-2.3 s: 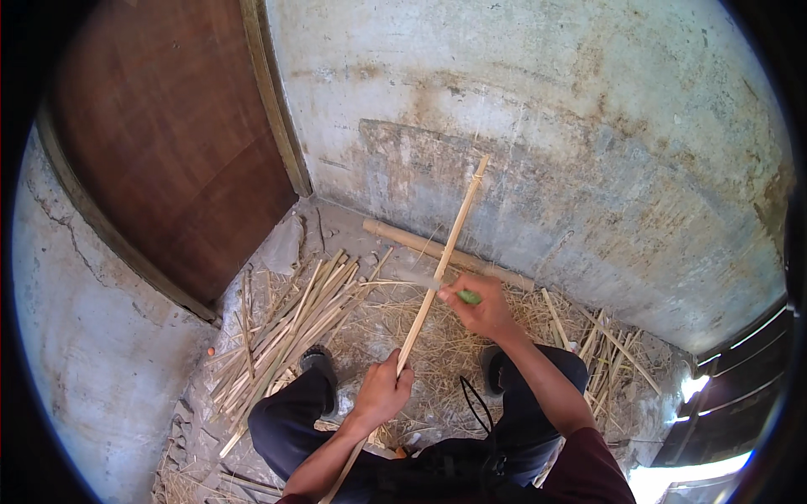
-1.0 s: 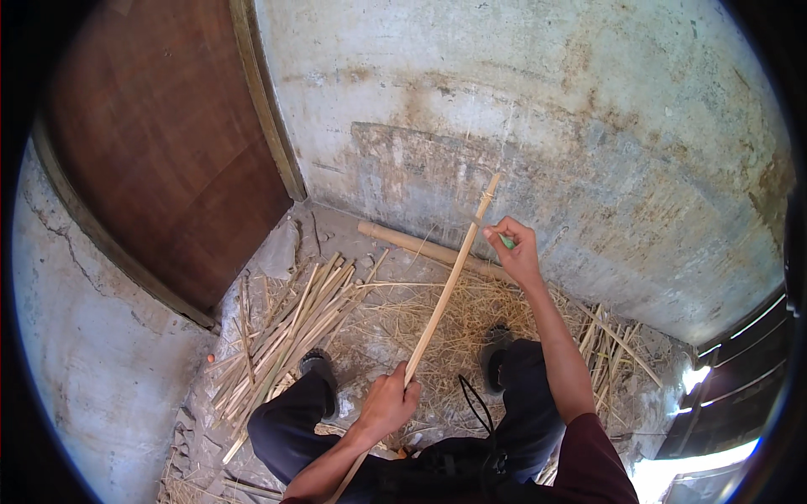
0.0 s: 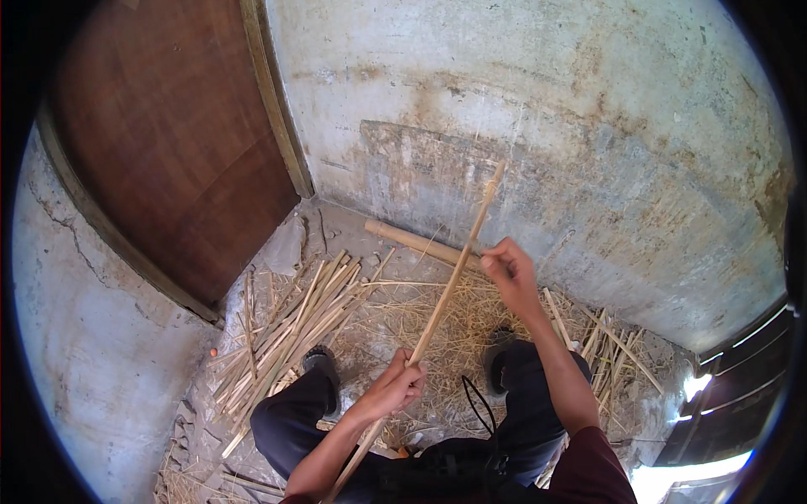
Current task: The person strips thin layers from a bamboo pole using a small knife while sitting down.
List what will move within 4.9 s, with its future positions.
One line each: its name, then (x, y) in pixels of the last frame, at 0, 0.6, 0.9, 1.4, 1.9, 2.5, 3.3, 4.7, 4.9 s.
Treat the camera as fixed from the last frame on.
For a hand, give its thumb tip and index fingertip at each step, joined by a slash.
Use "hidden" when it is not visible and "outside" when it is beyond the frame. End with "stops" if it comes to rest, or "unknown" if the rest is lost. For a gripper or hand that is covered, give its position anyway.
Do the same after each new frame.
long flat bamboo strip: (427, 334) (414, 327) (411, 325) (406, 329) (408, 328) (405, 329) (415, 336) (410, 336) (407, 339)
small green-handled knife: (483, 256) (447, 289) (432, 303) (424, 310) (438, 293) (423, 338) (440, 288) (442, 314) (435, 302)
left hand: (421, 368)/(419, 365) (401, 341)/(409, 359) (414, 352)/(410, 365) (409, 357)/(409, 361) (411, 357)/(408, 368) (408, 353)/(407, 361) (413, 363)/(412, 364) (409, 359)/(399, 372) (410, 361)/(404, 372)
right hand: (483, 259)/(487, 261) (448, 300)/(451, 290) (440, 315)/(442, 305) (430, 322)/(433, 320) (443, 305)/(445, 304) (436, 340)/(441, 337) (442, 298)/(447, 297) (441, 319)/(446, 313) (435, 306)/(442, 297)

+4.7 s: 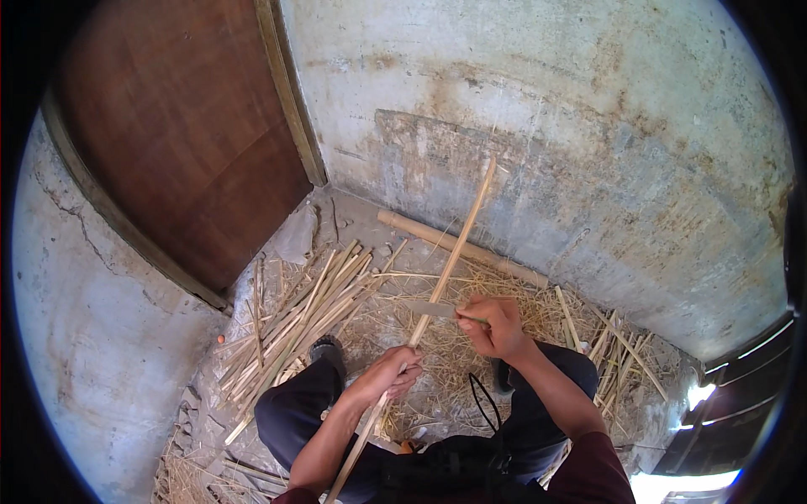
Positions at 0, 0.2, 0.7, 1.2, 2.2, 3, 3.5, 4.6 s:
long flat bamboo strip: (420, 331) (417, 334) (413, 324) (410, 328) stops
small green-handled knife: (454, 311) (447, 297) (450, 301) (441, 305) (449, 269) (429, 297) (429, 295) (529, 267)
left hand: (417, 355)/(407, 368) (419, 357)/(411, 367) (413, 349)/(404, 363) (412, 346)/(405, 358) (404, 341)/(390, 337) (407, 343)/(393, 338) stops
right hand: (453, 315)/(458, 310) (447, 302)/(454, 292) (455, 311)/(450, 294) (445, 315)/(453, 295) (454, 291)/(446, 296) (442, 312)/(448, 311) (441, 308)/(447, 307) (482, 295)/(479, 287)

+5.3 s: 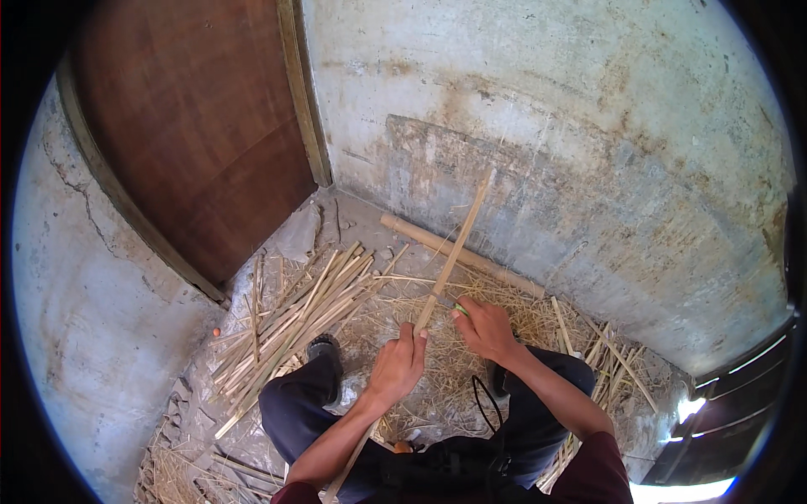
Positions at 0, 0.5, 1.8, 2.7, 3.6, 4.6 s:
right hand: (454, 313)/(462, 310) (443, 318)/(453, 312) (449, 304)/(449, 297) (453, 314)/(447, 299) (448, 310)/(442, 299) (447, 310)/(441, 298)

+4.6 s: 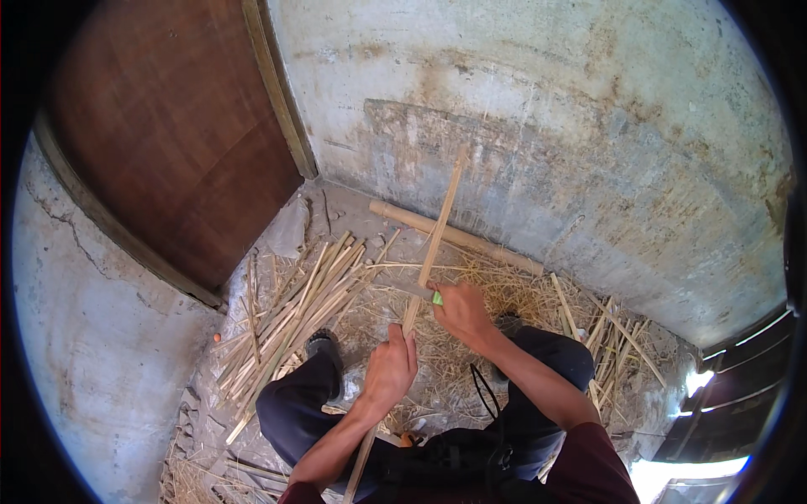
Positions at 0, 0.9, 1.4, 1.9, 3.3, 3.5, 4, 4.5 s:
long flat bamboo strip: (410, 320) (412, 320) (417, 323) (419, 323) (434, 337) (429, 336) (418, 324) (415, 322)
small green-handled knife: (426, 294) (427, 296) (436, 286) (461, 253) (503, 220) (503, 218) (472, 267) (436, 299)
left hand: (413, 336)/(401, 338) (414, 338)/(401, 340) (417, 340)/(404, 343) (419, 341)/(404, 343) (429, 364)/(415, 364) (425, 354)/(415, 356) (414, 339)/(414, 354) (411, 334)/(411, 353)
right hand: (437, 300)/(431, 287) (437, 301)/(429, 288) (444, 290)/(440, 280) (468, 262)/(463, 249) (495, 234)/(509, 245) (505, 222)/(511, 232) (475, 274)/(482, 267) (445, 313)/(453, 303)

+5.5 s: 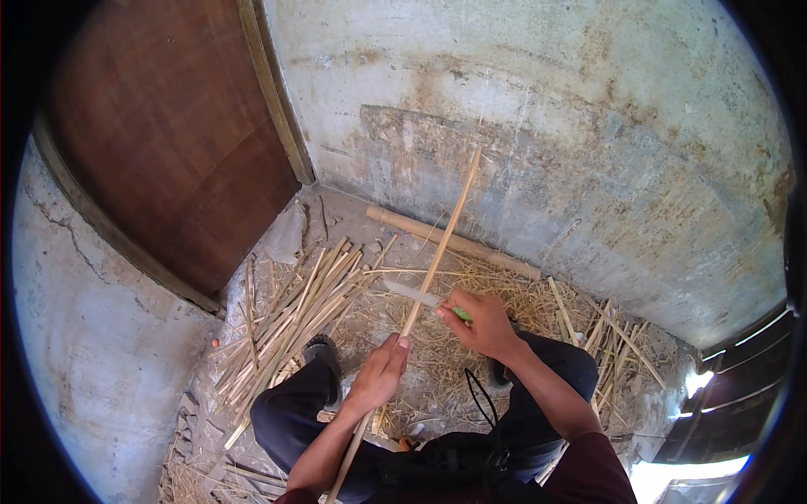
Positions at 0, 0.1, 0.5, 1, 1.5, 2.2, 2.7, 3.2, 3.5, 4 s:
small green-handled knife: (436, 301) (429, 312) (427, 310) (456, 269) (427, 313) (437, 303) (443, 296) (435, 306) (433, 308) (438, 299)
left hand: (403, 340)/(402, 353) (404, 342)/(401, 349) (406, 344)/(399, 348) (413, 353)/(403, 356) (404, 338)/(407, 359) (392, 330)/(413, 353) (392, 329)/(428, 348) (403, 334)/(411, 341) stops
right hand: (438, 315)/(446, 312) (436, 321)/(443, 318) (433, 321)/(442, 318) (455, 283)/(463, 284) (430, 324)/(440, 320) (438, 315)/(447, 313) (442, 307)/(451, 304) (439, 318)/(448, 313) (436, 321)/(444, 317) (440, 314)/(450, 305)

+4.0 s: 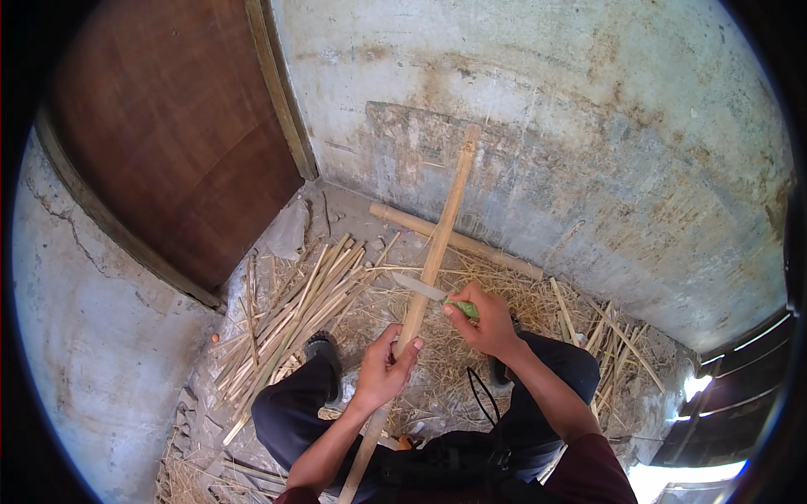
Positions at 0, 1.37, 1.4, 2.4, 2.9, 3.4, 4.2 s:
right hand: (445, 312)/(456, 303) (457, 292)/(453, 300) (454, 296)/(451, 303) (447, 302)/(453, 311) (449, 299)/(456, 307) (448, 305)/(453, 309) (453, 313)/(447, 311)

